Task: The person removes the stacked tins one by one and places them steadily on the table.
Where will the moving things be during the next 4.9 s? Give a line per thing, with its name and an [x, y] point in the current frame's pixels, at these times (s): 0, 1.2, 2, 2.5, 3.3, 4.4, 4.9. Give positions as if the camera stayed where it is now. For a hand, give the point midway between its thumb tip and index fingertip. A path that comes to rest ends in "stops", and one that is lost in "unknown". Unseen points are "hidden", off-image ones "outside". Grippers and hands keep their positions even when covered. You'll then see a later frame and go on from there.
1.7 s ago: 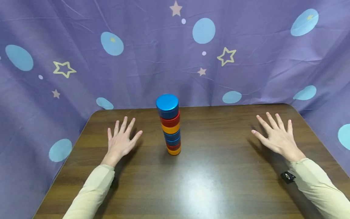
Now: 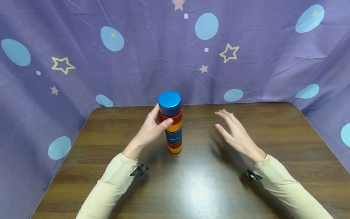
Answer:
blue round tin: [170, 103] [170, 103] [176, 102] [188, 97] [206, 111] [208, 116] [207, 115]
right hand: [212, 119] [167, 98] [171, 99] [183, 95] [200, 110] [203, 116] [201, 115]

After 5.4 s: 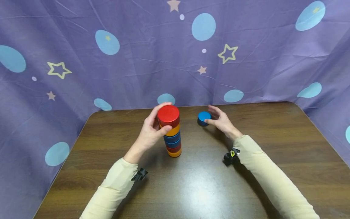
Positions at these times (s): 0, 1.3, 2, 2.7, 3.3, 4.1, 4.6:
red round tin: [169, 116] [169, 116] [169, 116] [169, 116] [170, 118] [190, 110] [204, 114]
left hand: [166, 115] [169, 118] [170, 122] stops
right hand: [203, 113] [199, 112] [187, 116] [170, 115] [168, 116] [187, 108] [201, 114]

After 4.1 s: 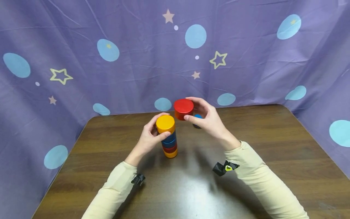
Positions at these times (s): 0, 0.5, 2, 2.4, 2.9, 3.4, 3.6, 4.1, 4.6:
red round tin: [184, 109] [198, 114] [215, 122] [213, 122] stops
right hand: [182, 108] [195, 114] [213, 122] [212, 120] [209, 121] [209, 121] [209, 121] [209, 119] [214, 115]

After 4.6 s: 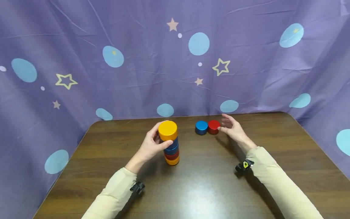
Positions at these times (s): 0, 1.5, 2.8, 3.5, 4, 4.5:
orange round tin: [168, 131] [168, 131] [168, 131] [175, 130] [184, 126] [194, 134]
right hand: [216, 121] [191, 127] [167, 129] [174, 129] [181, 125] [190, 133]

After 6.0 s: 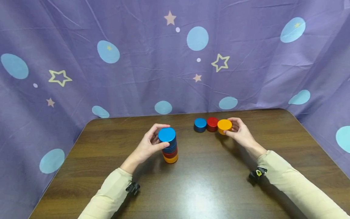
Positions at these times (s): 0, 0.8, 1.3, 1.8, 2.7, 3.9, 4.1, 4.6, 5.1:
left hand: [166, 134] [166, 134] [166, 134] [166, 135] [166, 135] [167, 141] stops
right hand: [222, 126] [224, 124] [223, 123] [223, 123] [233, 113] [198, 124] [188, 128] [171, 134] [165, 135]

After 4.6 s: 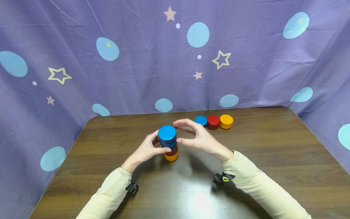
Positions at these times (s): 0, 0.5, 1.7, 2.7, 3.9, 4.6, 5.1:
blue round tin: [167, 135] [167, 135] [200, 127] [230, 129] [242, 122] [239, 121] [239, 121]
right hand: [171, 132] [165, 133] [198, 125] [227, 128] [240, 121] [237, 120] [236, 120]

